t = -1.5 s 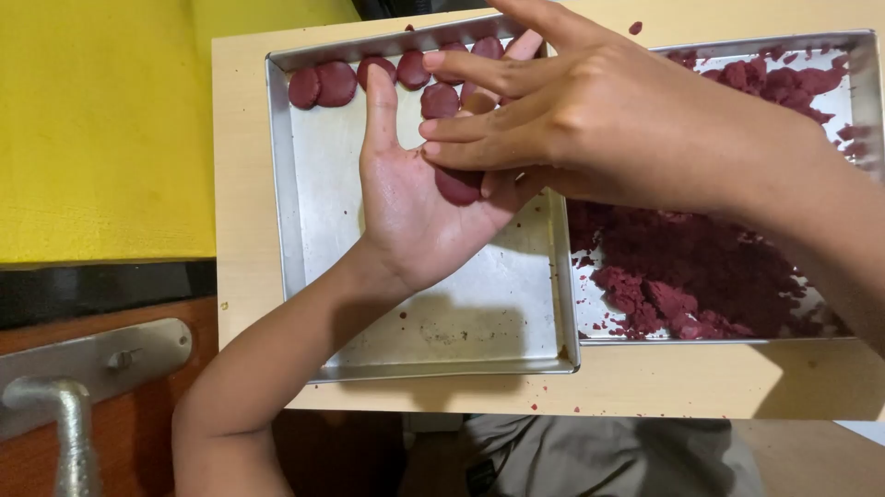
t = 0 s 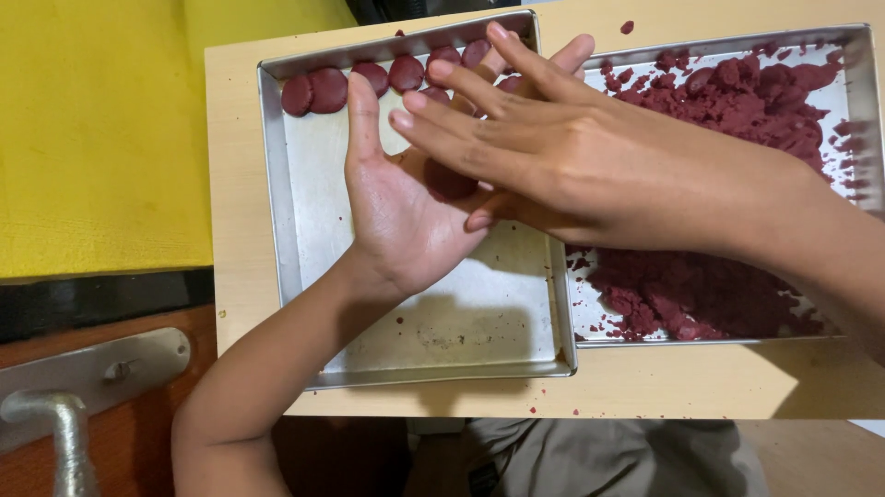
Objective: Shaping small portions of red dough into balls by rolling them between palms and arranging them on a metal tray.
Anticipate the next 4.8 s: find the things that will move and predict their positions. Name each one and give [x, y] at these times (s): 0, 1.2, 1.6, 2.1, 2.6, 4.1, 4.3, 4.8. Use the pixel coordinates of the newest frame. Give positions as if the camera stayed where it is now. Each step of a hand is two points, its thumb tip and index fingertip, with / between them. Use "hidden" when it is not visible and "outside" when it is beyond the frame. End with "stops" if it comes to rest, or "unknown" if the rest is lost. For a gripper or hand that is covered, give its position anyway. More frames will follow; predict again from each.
red dough disc: [451, 175] [439, 171] [441, 179] [437, 170] [439, 171] [458, 182] [462, 186] [467, 193]
left hand: [355, 64]/[518, 35] [335, 61]/[497, 19] [333, 62]/[507, 20] [334, 60]/[508, 12] [331, 60]/[504, 21] [360, 70]/[515, 47] [367, 73]/[521, 53] [368, 75]/[525, 56]
right hand: [507, 178]/[406, 127] [481, 274]/[418, 124] [444, 292]/[408, 138] [466, 295]/[414, 147] [463, 231]/[427, 145] [490, 156]/[458, 153] [487, 146]/[461, 157] [481, 180]/[436, 162]

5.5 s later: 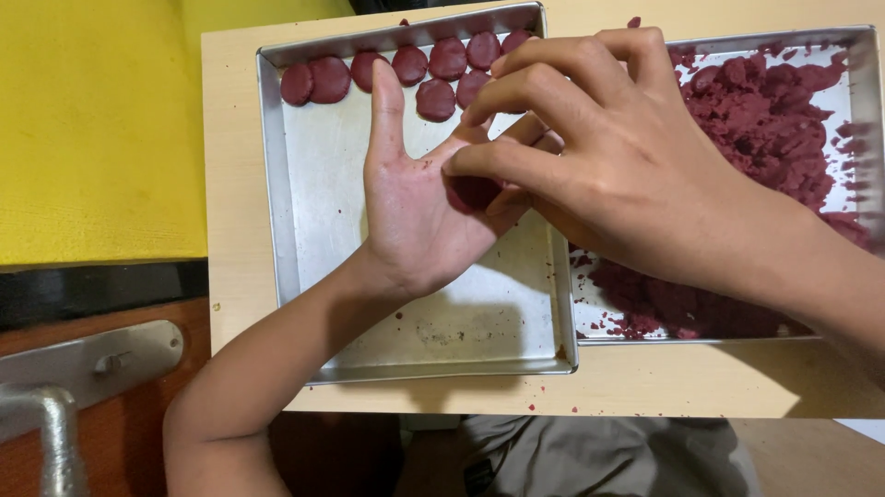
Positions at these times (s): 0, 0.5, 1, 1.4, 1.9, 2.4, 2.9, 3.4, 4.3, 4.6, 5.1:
red dough disc: [474, 185] [475, 186] [473, 185] [471, 181] [481, 163] [421, 73] [393, 102] [396, 103] [418, 67] stops
left hand: [376, 62]/[530, 69] [377, 60]/[525, 80] [369, 58]/[537, 39] [368, 57]/[538, 34] [328, 72]/[466, 5] [235, 107]/[277, 20] [244, 107]/[290, 19] [247, 103]/[298, 17] [218, 85]/outside [108, 116]/[219, 13] [341, 242]/[392, 206]
right hand: [478, 155]/[447, 153] [493, 136]/[463, 147] [486, 152]/[480, 144] [483, 217]/[474, 133] [481, 195]/[480, 119] [422, 74]/[409, 67] [407, 105]/[391, 112] [399, 114]/[411, 92] [588, 331]/[563, 260] [566, 375]/[537, 349] [556, 353]/[525, 347]

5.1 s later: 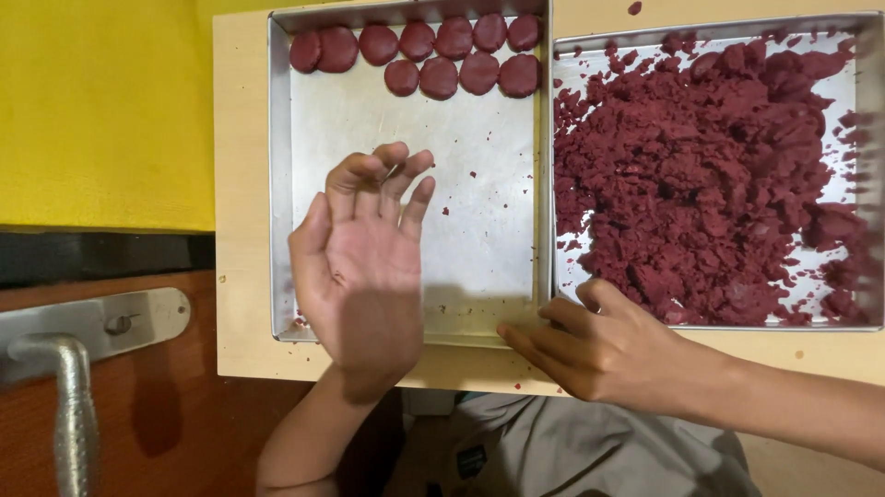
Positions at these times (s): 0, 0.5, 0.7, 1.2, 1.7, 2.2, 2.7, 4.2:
square metal baking tray: [411, 174] [411, 152] [411, 151] [412, 145] [421, 132] stops
left hand: [320, 204]/[370, 173] [373, 203]/[418, 173] [390, 186]/[432, 162] [445, 123]/[498, 101] [511, 68]/[585, 53] [527, 82]/[625, 65] [506, 83]/[617, 67] [540, 89]/[637, 85]
right hand: [537, 330]/[507, 322] [536, 308]/[506, 295] [536, 304]/[508, 293] [522, 300]/[509, 295] [518, 330]/[517, 293] [671, 156]/[664, 113] [674, 172]/[671, 119] [631, 178]/[580, 151]

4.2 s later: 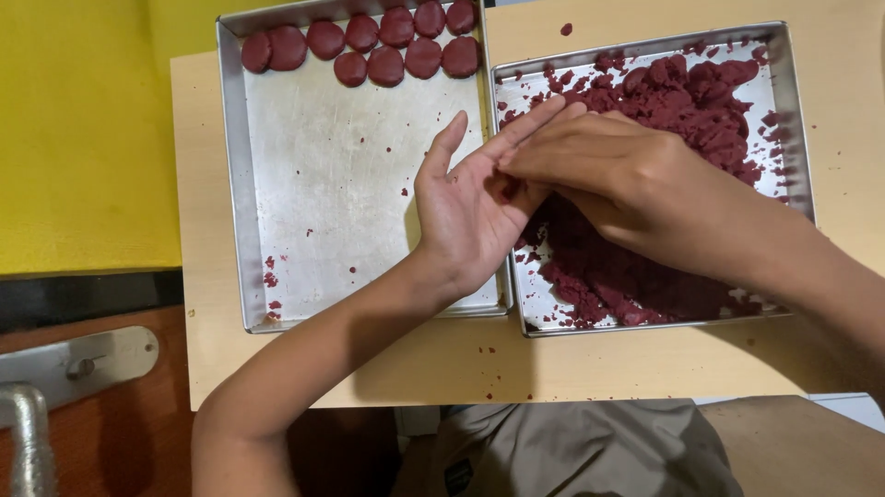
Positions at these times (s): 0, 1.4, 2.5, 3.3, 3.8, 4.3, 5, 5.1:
small lump of red dough: [507, 174] [483, 177] [497, 179] [488, 179] [488, 180] [488, 180] [501, 185] [498, 189]
left hand: [467, 114]/[559, 104] [429, 113]/[527, 97] [463, 117]/[569, 120] [482, 132]/[538, 111] [466, 128]/[542, 112] [466, 127]/[539, 110] [470, 124]/[559, 117] [466, 126]/[563, 117]
right hand: [559, 190]/[507, 169] [602, 223]/[550, 210] [562, 208]/[506, 176] [595, 185]/[577, 143] [585, 186]/[592, 165] [581, 163]/[611, 166] [560, 174]/[508, 166] [537, 201]/[497, 169]

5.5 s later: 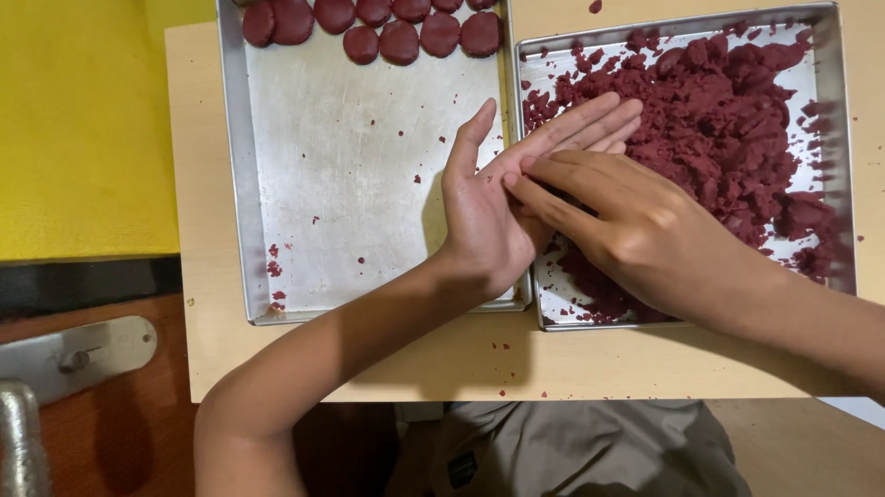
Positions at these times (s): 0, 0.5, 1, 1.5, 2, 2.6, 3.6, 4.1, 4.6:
small lump of red dough: [528, 197] [525, 200] [513, 201] [538, 157] [513, 205] [520, 184] [533, 198] [524, 194] [525, 212]
left hand: [491, 104]/[617, 103] [479, 100]/[609, 94] [450, 94]/[580, 73] [480, 98]/[591, 116] [475, 99]/[580, 72] [496, 95]/[601, 86] [490, 99]/[613, 87] [496, 102]/[603, 90] [482, 106]/[606, 94]
right hand: [555, 213]/[515, 188] [552, 224]/[512, 202] [534, 302]/[498, 219] [539, 224]/[533, 95] [561, 307]/[505, 230] [561, 194]/[511, 161] [554, 226]/[518, 203] [576, 218]/[511, 163] [550, 226]/[506, 213]

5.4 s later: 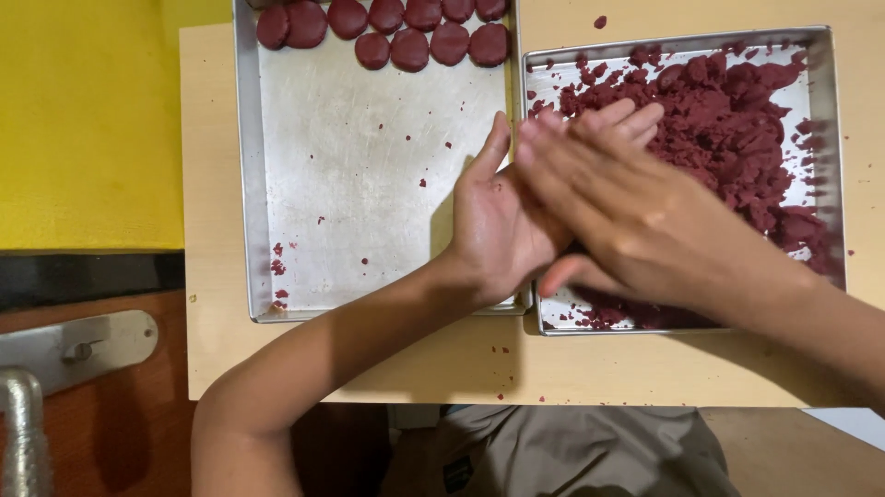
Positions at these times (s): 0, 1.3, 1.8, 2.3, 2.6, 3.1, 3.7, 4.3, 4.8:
small lump of red dough: [556, 193] [563, 196] [559, 195] [546, 208] [567, 189] [561, 207] [543, 216] [540, 221] [559, 161]
left hand: [504, 108]/[625, 110] [494, 106]/[616, 112] [482, 109]/[634, 117] [469, 105]/[618, 107] [481, 110]/[612, 138] [471, 103]/[638, 109] [470, 98]/[631, 109] [477, 99]/[632, 115] [476, 103]/[605, 115]
right hand: [537, 293]/[511, 155] [557, 301]/[529, 165] [601, 290]/[554, 205] [552, 304]/[512, 206] [548, 264]/[529, 147] [592, 288]/[551, 215] [599, 295]/[538, 256] [570, 328]/[523, 243] [584, 206]/[546, 123]

